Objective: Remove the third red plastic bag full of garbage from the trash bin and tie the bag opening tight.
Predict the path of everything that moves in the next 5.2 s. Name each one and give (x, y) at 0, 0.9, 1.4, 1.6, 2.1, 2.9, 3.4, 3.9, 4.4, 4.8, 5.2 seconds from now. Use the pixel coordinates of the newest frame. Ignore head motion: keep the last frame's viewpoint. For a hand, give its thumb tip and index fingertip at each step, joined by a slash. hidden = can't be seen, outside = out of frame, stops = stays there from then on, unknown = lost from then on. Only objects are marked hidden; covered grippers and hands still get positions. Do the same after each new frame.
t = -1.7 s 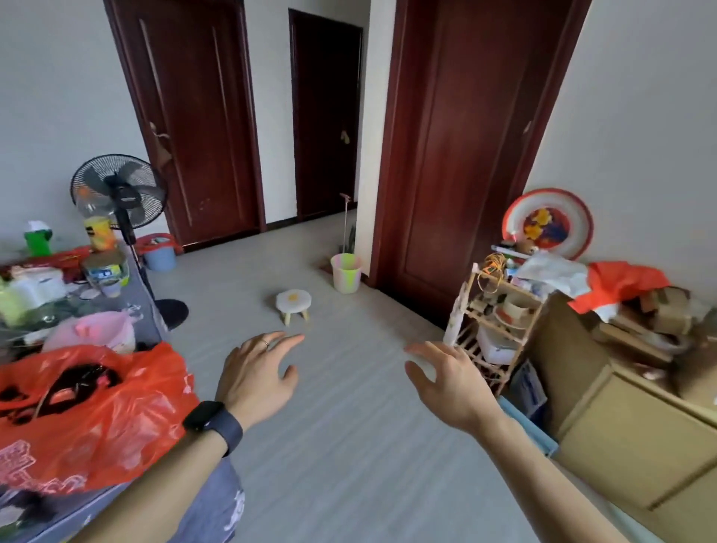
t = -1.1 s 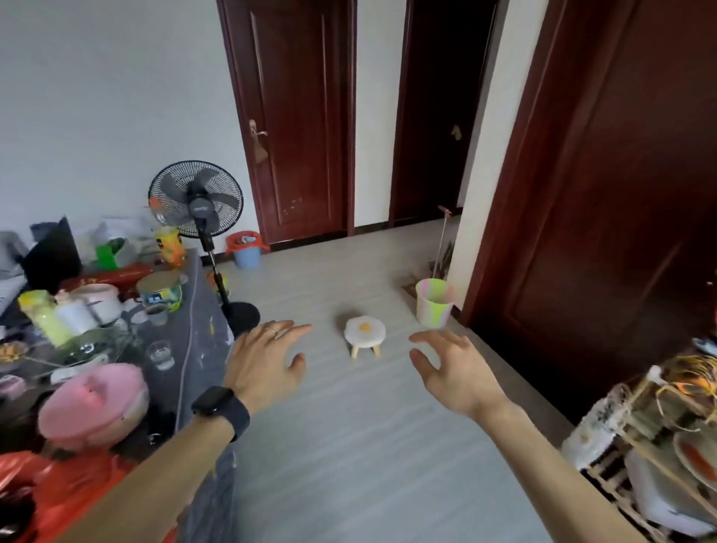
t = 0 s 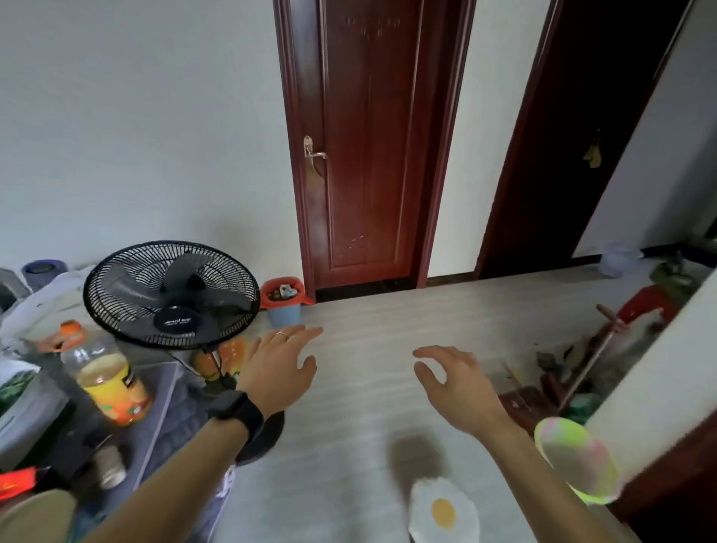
red plastic garbage bag: (283, 292) (283, 292) (283, 292) (283, 292) (283, 292) (283, 292) (281, 295) (282, 294) (277, 285) (274, 287) (269, 284)
left hand: (311, 356)/(317, 326) (308, 229)/(310, 223) (279, 220)/(277, 217) (273, 215)/(272, 212) (263, 212)/(268, 213) (263, 259)/(263, 263) (266, 290)/(265, 292) (268, 288)/(267, 291) (268, 287)/(267, 291) (268, 286)/(263, 291) (266, 275)/(267, 276)
right hand: (420, 366)/(412, 353) (351, 212)/(350, 215) (320, 201)/(319, 205) (309, 199)/(308, 203) (292, 207)/(293, 212) (289, 257)/(293, 262) (300, 291)/(303, 292) unknown

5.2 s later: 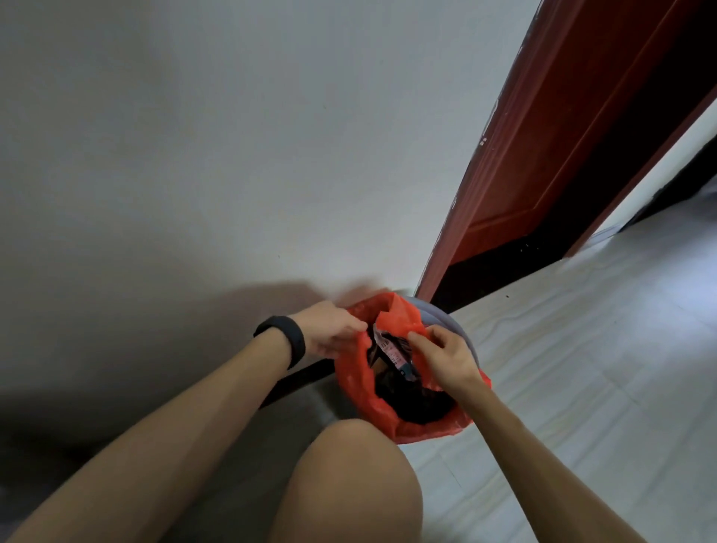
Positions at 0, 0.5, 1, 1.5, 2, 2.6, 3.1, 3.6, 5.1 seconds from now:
red plastic garbage bag: (401, 372) (405, 375) (421, 359) (445, 342) (463, 334) (526, 299) outside (679, 479) (602, 460)
left hand: (366, 328)/(365, 331) (388, 314)/(394, 302) (345, 363)/(335, 329) (348, 370)/(335, 343) (352, 364)/(336, 331) (412, 278)/(411, 251) outside outside/(685, 372) (615, 409)/(607, 386)
right hand: (408, 333)/(417, 353) (413, 340)/(418, 361) (454, 304)/(457, 321) (510, 252)/(515, 263) (633, 229)/(620, 233) outside/(714, 102) outside outside (674, 453)/(653, 460)

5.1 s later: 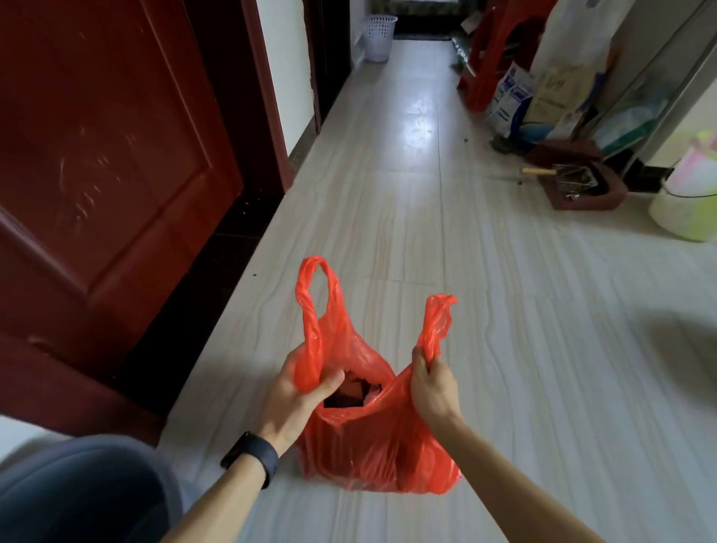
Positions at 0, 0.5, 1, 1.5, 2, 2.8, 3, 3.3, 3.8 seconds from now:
red plastic garbage bag: (375, 425) (384, 441) (375, 445) (384, 449) (386, 454) (395, 474) (390, 481) (391, 494) (386, 489)
left hand: (344, 373)/(329, 349) (334, 352)/(340, 381) (343, 378)/(359, 398) (326, 384)/(338, 394) (360, 384)/(364, 397) (395, 417)/(395, 408) (390, 419)/(384, 431) (380, 423)/(377, 432) (386, 392)/(391, 440)
right hand: (419, 349)/(413, 368) (395, 372)/(391, 390) (422, 377)/(415, 383) (414, 394)/(418, 391) (400, 380)/(391, 397) (407, 377)/(399, 403) (404, 380)/(410, 405) (398, 436)/(397, 436) (393, 428)/(397, 409)

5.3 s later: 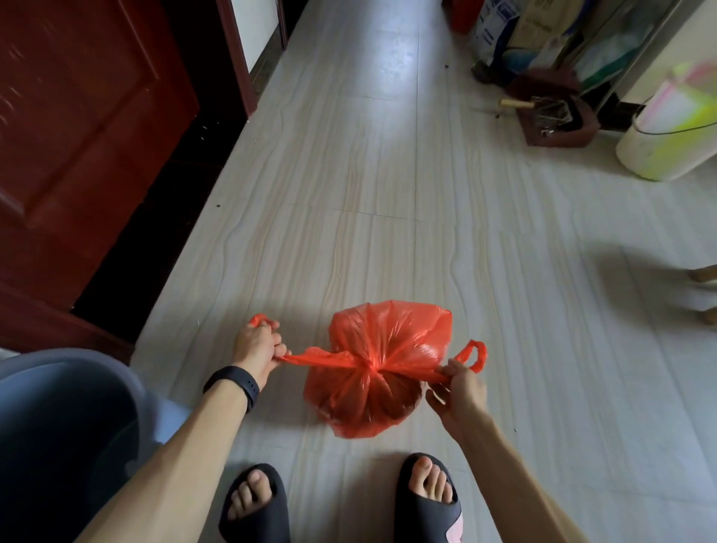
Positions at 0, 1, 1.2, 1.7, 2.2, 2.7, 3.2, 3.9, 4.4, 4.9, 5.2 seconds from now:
red plastic garbage bag: (375, 367) (364, 355) (363, 355) (356, 366) (357, 376) (356, 381) (345, 391) (356, 406) (355, 408) (347, 402) (343, 397)
left hand: (264, 327)/(274, 326) (336, 313)/(333, 321) (344, 310)/(348, 320) (346, 316)/(342, 319) (345, 337)/(347, 338) (370, 326)/(366, 329) (369, 335)/(365, 337) (366, 333)/(363, 337) (360, 330)/(361, 337) (341, 340)/(340, 341) (310, 359)/(310, 356)
right hand: (443, 369)/(441, 372) (384, 341)/(389, 309) (370, 322)/(369, 330) (366, 312)/(365, 331) (362, 295)/(354, 320) (359, 294)/(353, 324) (371, 320)/(355, 329) (373, 348)/(387, 335) (370, 333)/(361, 325) (386, 320)/(381, 340) (406, 339)/(404, 354)

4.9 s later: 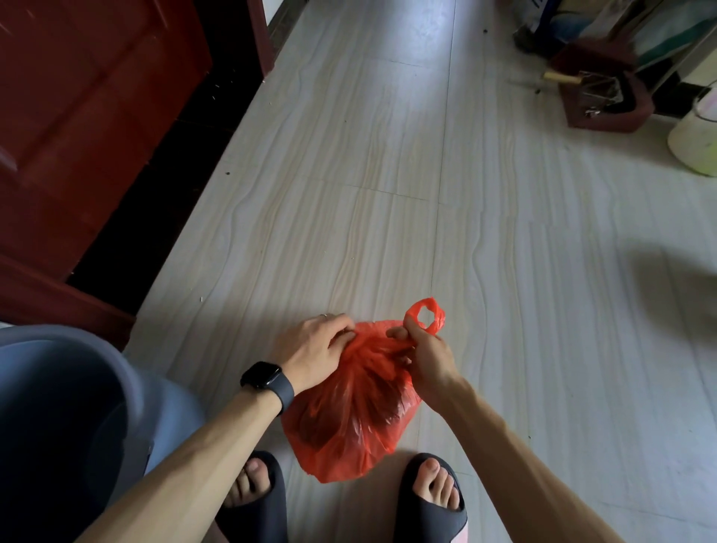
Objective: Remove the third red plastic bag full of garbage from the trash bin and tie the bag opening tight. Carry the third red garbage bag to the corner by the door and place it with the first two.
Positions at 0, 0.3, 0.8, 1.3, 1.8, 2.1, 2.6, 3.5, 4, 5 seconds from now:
red plastic garbage bag: (356, 401) (352, 394) (354, 412) (326, 301) (365, 190) hidden hidden hidden hidden hidden
left hand: (354, 332)/(353, 333) (318, 350)/(319, 347) (387, 377)/(377, 330) (357, 313)/(357, 290) (354, 202)/(354, 209) unknown
right hand: (404, 313)/(398, 337) (425, 337)/(422, 354) (390, 289)/(369, 305) (410, 257)/(391, 265) (405, 167)/(397, 183) unknown

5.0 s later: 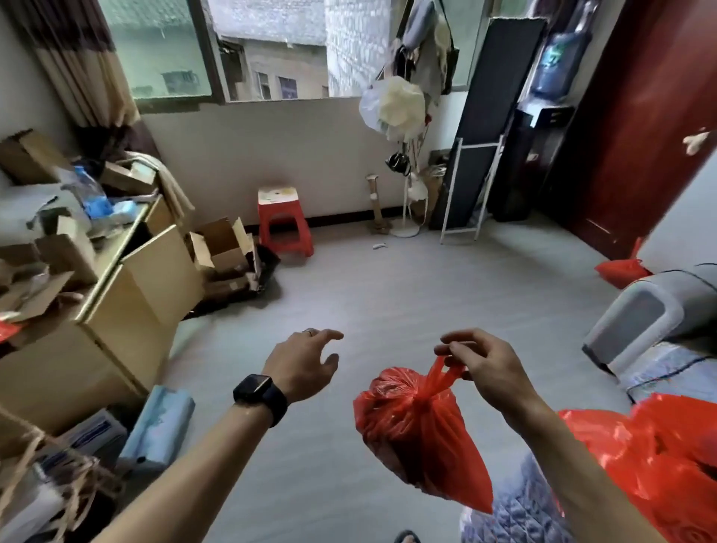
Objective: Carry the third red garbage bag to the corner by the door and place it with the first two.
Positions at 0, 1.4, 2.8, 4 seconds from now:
red plastic garbage bag: (423, 437) (544, 177) (652, 174) (640, 247)
left hand: (338, 353)/(343, 331) (524, 147)/(531, 144) (652, 152)/(658, 152) (673, 211)/(693, 204)
right hand: (455, 343)/(443, 340) (570, 153)/(567, 154) (666, 172)/(665, 172) (649, 248)/(643, 251)

